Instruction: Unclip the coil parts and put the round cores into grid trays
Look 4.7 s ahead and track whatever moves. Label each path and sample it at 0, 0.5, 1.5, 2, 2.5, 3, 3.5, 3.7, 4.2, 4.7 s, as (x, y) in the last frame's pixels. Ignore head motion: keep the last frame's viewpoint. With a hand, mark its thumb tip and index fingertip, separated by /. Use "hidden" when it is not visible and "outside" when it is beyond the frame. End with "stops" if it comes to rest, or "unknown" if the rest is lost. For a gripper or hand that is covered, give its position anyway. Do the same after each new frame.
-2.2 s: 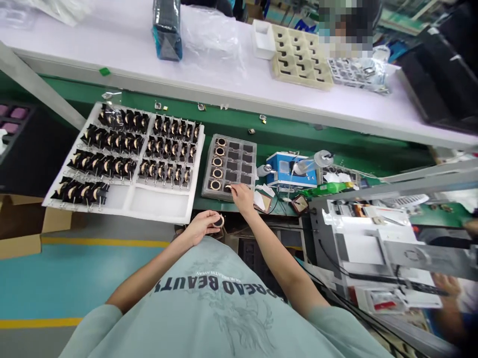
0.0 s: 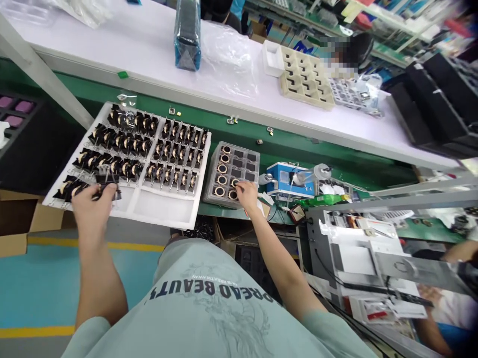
round black core with gold rim: (109, 189) (254, 204) (252, 218) (239, 227) (241, 244) (227, 241) (266, 235) (278, 238) (289, 233) (248, 167)
round black core with gold rim: (97, 191) (232, 200) (241, 213) (232, 221) (238, 231) (222, 232) (253, 233) (257, 231) (260, 227) (241, 225)
left hand: (119, 186)/(116, 189) (239, 207)/(237, 205) (252, 219)/(244, 214) (238, 231)/(235, 215) (240, 245)/(243, 225) (231, 241)/(226, 224) (256, 228)/(257, 229) (255, 224)/(260, 226) (259, 222)/(261, 223) (244, 223)/(239, 222)
right hand: (238, 186)/(235, 185) (249, 211)/(242, 214) (231, 234)/(230, 243) (249, 223)/(240, 219) (247, 228)/(241, 227) (246, 223)/(241, 219) (262, 238)/(262, 231) (273, 239)/(275, 239) (292, 234)/(288, 230) (248, 170)/(244, 168)

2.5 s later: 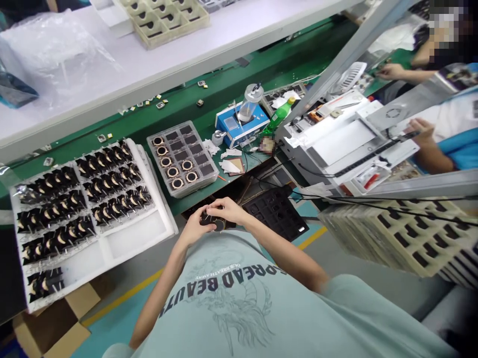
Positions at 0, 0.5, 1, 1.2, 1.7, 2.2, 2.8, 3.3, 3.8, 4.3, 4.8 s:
round black core with gold rim: (218, 224) (208, 229) (237, 198) (253, 190) (257, 181) (185, 154) (183, 166) (182, 160) stops
round black core with gold rim: (206, 217) (195, 227) (225, 206) (232, 199) (234, 193) (208, 211) (185, 211) (171, 191) (182, 153) (183, 159) (177, 147)
round black core with gold rim: (46, 284) (46, 284) (46, 284) (46, 284) (46, 284) (46, 284) (46, 284) (46, 284) (46, 284) (38, 300) (39, 290)
round black core with gold rim: (35, 288) (35, 288) (35, 288) (35, 288) (35, 288) (35, 288) (35, 288) (35, 288) (35, 288) (29, 293) (23, 297)
left hand: (216, 227)/(211, 207) (208, 228)/(201, 214) (228, 198)/(229, 198) (230, 193)/(233, 192) (234, 187)/(234, 189) (208, 206)/(206, 207) (181, 208)/(180, 209) (169, 193)/(166, 196) (149, 223)/(148, 222) (56, 294)/(41, 299) (45, 290)/(46, 296)
right hand: (209, 211)/(208, 211) (210, 204)/(208, 202) (234, 204)/(234, 197) (250, 194)/(252, 193) (259, 180)/(257, 178) (187, 156)/(183, 156) (184, 168)/(182, 168) (177, 198)/(168, 194) (179, 151)/(176, 150) (181, 164)/(181, 163) (190, 176)/(189, 174)

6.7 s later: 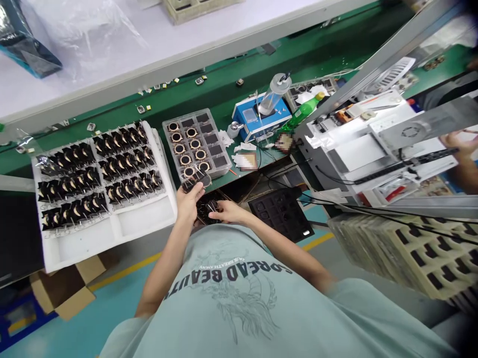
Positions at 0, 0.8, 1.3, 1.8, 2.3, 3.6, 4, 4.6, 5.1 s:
round black core with gold rim: (205, 179) (224, 213) (210, 214) (256, 188) (275, 185) (187, 133) (187, 126) stops
round black core with gold rim: (191, 183) (212, 203) (196, 214) (236, 194) (245, 188) (185, 200) (181, 182) (219, 161) (222, 168)
left hand: (204, 184)/(196, 181) (220, 214)/(219, 193) (210, 214)/(202, 202) (240, 188)/(241, 190) (245, 182)/(244, 184) (177, 198)/(181, 197) (172, 183)/(171, 182) (154, 187)/(150, 186) (151, 186)/(150, 188)
right hand: (209, 215)/(214, 212) (218, 192)/(215, 192) (216, 197)/(215, 192) (251, 192)/(253, 192) (273, 186)/(270, 184) (189, 134)/(187, 135) (185, 158)/(183, 151) (216, 160)/(215, 160) (219, 171)/(218, 165)

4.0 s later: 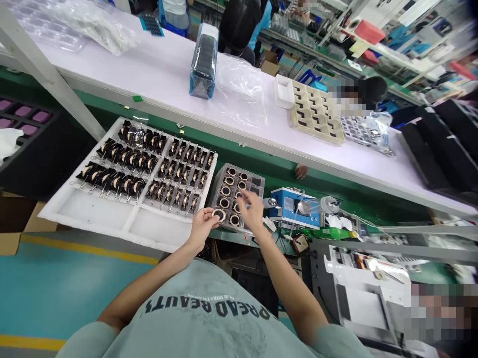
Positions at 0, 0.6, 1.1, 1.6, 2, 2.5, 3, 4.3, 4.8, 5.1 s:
round black core with gold rim: (219, 215) (253, 216) (250, 223) (251, 220) (254, 217) stops
round black core with gold rim: hidden hidden hidden (199, 199) (256, 238) (264, 259) (262, 257) (256, 278) (236, 260) (276, 270)
round black core with gold rim: hidden hidden hidden (188, 193) (234, 227) (243, 240) (241, 241) (242, 259) (217, 248) (249, 263)
left hand: (221, 216)/(217, 212) (201, 205)/(196, 199) (198, 202)/(192, 199) (197, 202)/(194, 203) (235, 236)/(231, 232) (255, 249)/(245, 232) (252, 252)/(243, 241) (248, 281)/(251, 258) (227, 254)/(222, 243) (257, 260)/(257, 257)
right hand: (238, 200)/(239, 192) (259, 219)/(255, 216) (253, 228)/(253, 221) (257, 228)/(255, 225) (253, 241)/(239, 243) (248, 259)/(250, 260) (232, 261)/(234, 276) (256, 259)/(246, 258) (244, 259)/(244, 242) (265, 270)/(264, 256)

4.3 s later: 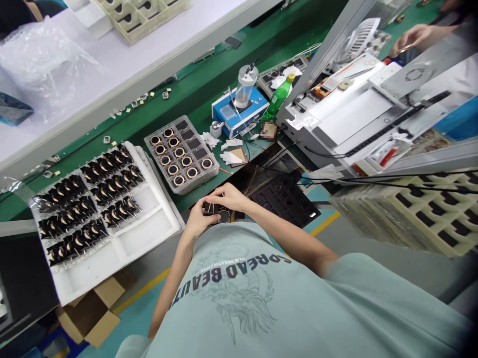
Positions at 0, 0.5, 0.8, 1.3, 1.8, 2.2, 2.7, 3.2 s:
round black core with gold rim: (214, 212) (199, 214) (232, 190) (264, 175) (236, 163) (196, 157) (196, 161) (197, 153)
round black core with gold rim: (207, 207) (187, 215) (226, 199) (242, 182) (220, 190) (176, 215) (168, 212) (162, 198)
left hand: (221, 216)/(214, 198) (196, 214)/(191, 210) (226, 193)/(225, 191) (235, 178)/(235, 179) (219, 183)/(221, 186) (201, 208)/(196, 203) (186, 200)/(191, 195) (191, 192)/(190, 184)
right hand: (206, 199)/(207, 203) (210, 204)/(208, 192) (228, 196)/(226, 186) (260, 174)/(268, 170) (236, 166)/(236, 162) (199, 155)/(196, 158) (199, 163)/(195, 162) (195, 197)/(179, 192)

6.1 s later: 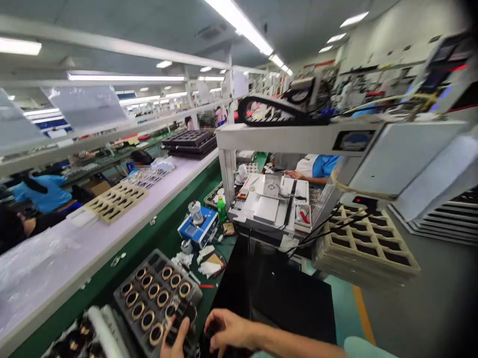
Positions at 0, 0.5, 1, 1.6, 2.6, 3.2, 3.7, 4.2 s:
round black core with gold rim: (189, 312) (196, 330) outside outside (230, 336) (252, 284) (207, 285) (165, 274)
round black core with gold rim: (176, 330) (182, 350) outside outside (226, 357) (234, 302) (220, 342) outside
left hand: (194, 312)/(187, 304) (195, 334)/(186, 335) outside/(197, 353) outside/(211, 345) (230, 349)/(228, 340) (229, 300)/(229, 301) (214, 325)/(215, 334) outside
right hand: (205, 349)/(207, 332) outside (203, 344)/(203, 351) outside (230, 351)/(224, 335) (248, 283)/(250, 278) (205, 285)/(205, 280) (168, 271)/(167, 274)

